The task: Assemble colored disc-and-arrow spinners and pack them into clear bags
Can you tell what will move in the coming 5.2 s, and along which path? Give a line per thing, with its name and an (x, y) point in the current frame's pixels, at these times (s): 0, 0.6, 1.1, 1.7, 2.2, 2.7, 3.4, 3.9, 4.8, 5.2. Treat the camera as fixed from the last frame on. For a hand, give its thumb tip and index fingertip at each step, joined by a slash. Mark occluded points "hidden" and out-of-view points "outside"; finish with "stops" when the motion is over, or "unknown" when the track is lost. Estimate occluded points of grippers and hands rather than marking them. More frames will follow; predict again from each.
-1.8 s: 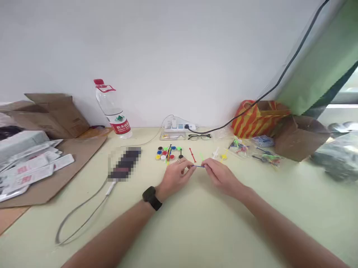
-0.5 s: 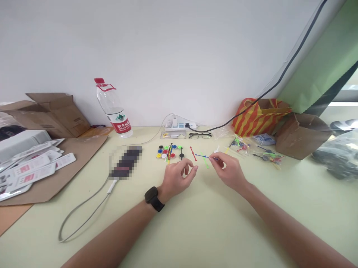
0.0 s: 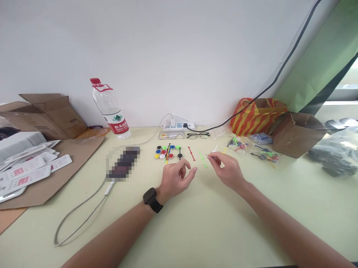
blue plastic arrow: (206, 155) (205, 152) (204, 158) (201, 161) (206, 158) stops
black disc-and-arrow spinner: (180, 155) (180, 155) (180, 155) (181, 155) (191, 157) (213, 147) (223, 153) (230, 158) stops
red plastic arrow: (191, 153) (191, 153) (191, 153) (191, 153) (191, 153) (191, 153) (191, 153) (191, 153) (191, 160) (193, 168)
red plastic disc: (171, 156) (171, 156) (171, 156) (171, 156) (171, 156) (177, 158) (185, 161) (189, 165) (184, 160) (184, 159)
left hand: (194, 170)/(189, 172) (192, 169)/(184, 178) (180, 165)/(177, 164) (180, 165)/(179, 165) (186, 163)/(185, 166) (184, 162)/(182, 152) (187, 168)/(187, 158) (190, 168)/(192, 167) (189, 163)/(186, 160) (189, 162)/(186, 159)
right hand: (211, 160)/(209, 162) (213, 159)/(208, 158) (210, 162)/(205, 163) (207, 171)/(206, 174) (202, 176)/(194, 167) (214, 158)/(209, 155) (218, 156)/(222, 158) (202, 174)/(198, 167) (197, 180)/(192, 172) (200, 179)/(193, 179)

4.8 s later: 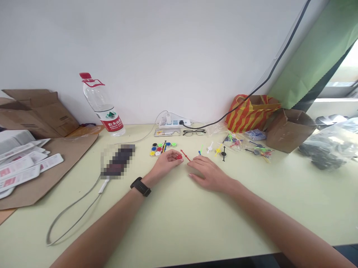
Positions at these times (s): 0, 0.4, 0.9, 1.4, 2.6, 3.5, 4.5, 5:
red plastic arrow: (186, 156) (188, 164) (194, 164) (193, 162) (189, 163) (190, 165) (191, 163) (192, 161)
red plastic disc: (179, 157) (179, 156) (178, 155) (183, 158) (187, 163) (187, 164) (188, 163) (190, 162)
left hand: (184, 160)/(182, 157) (184, 159)/(181, 156) (183, 157)/(180, 154) (188, 166)/(185, 157) (194, 168)/(195, 162) (193, 170)/(194, 165) (193, 167)/(191, 166) (189, 163)/(191, 160)
right hand: (192, 176)/(187, 168) (194, 175)/(189, 175) (197, 167)/(190, 167) (196, 162)/(194, 158) (194, 166)/(193, 163) (193, 167)/(193, 167) (194, 163)/(194, 164) (202, 157)/(198, 153)

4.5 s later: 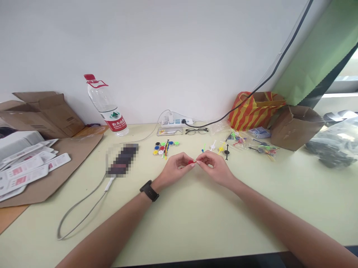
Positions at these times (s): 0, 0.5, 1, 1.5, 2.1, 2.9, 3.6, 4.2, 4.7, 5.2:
left hand: (196, 165)/(194, 164) (192, 162)/(194, 159) (192, 161)/(192, 158) (192, 162)/(193, 159) (193, 164)/(194, 161) (191, 161)/(189, 157) (195, 167)/(194, 163) stops
right hand: (197, 162)/(197, 163) (205, 155)/(200, 151) (204, 155)/(201, 154) (198, 161)/(200, 165) (198, 164)/(200, 169) (207, 150)/(203, 153) (196, 162)/(199, 162) (201, 159)/(197, 148) (196, 165)/(197, 152) (203, 158)/(199, 155)

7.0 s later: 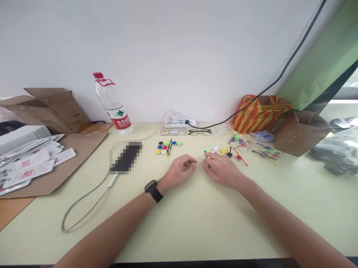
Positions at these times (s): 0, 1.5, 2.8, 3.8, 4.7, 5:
blue plastic arrow: (208, 161) (206, 172) (204, 163) (172, 145) stops
left hand: (197, 166)/(198, 165) (197, 168)/(200, 168) (202, 174)/(199, 182) (172, 151)/(169, 159) stops
right hand: (207, 167)/(206, 168) (210, 170)/(203, 173) (205, 164)/(197, 157) (202, 172)/(194, 162) (203, 172)/(196, 164) (203, 171)/(196, 165)

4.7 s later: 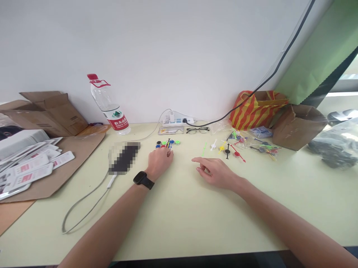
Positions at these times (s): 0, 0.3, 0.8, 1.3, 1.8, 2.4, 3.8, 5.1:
blue plastic arrow: (168, 146) (168, 147) (179, 153) (175, 147) (186, 154) (197, 161) (199, 172) (194, 161)
blue plastic disc: (172, 142) (172, 142) (178, 146) (182, 146) (182, 146) hidden (195, 163) (191, 161)
left hand: (171, 152)/(167, 161) (170, 153)/(167, 161) (178, 160)/(173, 169) (176, 153)/(172, 162) (184, 161)/(175, 168) (192, 162)/(192, 148) (198, 168)/(201, 165) (197, 165)/(199, 163)
right hand: (200, 170)/(193, 163) (200, 170)/(193, 163) (201, 169)/(194, 164) (201, 167)/(196, 164) (201, 166)/(195, 163) (205, 162)/(202, 163) (201, 168)/(192, 164) (201, 164)/(191, 164)

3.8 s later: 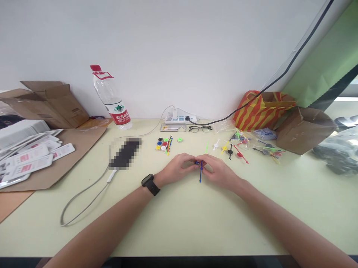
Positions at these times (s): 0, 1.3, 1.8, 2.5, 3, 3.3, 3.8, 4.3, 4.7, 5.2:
blue plastic arrow: (201, 171) (197, 160) (195, 161) (192, 162) (193, 162) (199, 159) (197, 159) (197, 158) (197, 158) (195, 155)
left hand: (200, 167)/(203, 164) (200, 164)/(201, 161) (194, 154)/(199, 160) (199, 165)/(199, 157) (199, 164)/(198, 160) (199, 162)/(199, 160) (196, 161)/(197, 156) (195, 159)/(195, 156) stops
right hand: (203, 167)/(194, 162) (203, 163)/(194, 163) (204, 162)/(195, 161) (203, 162)/(200, 162) (202, 162)/(200, 162) (202, 160)/(199, 160) (208, 155)/(203, 149) (207, 158)/(206, 139) (210, 150)/(208, 147) (216, 145)/(207, 149)

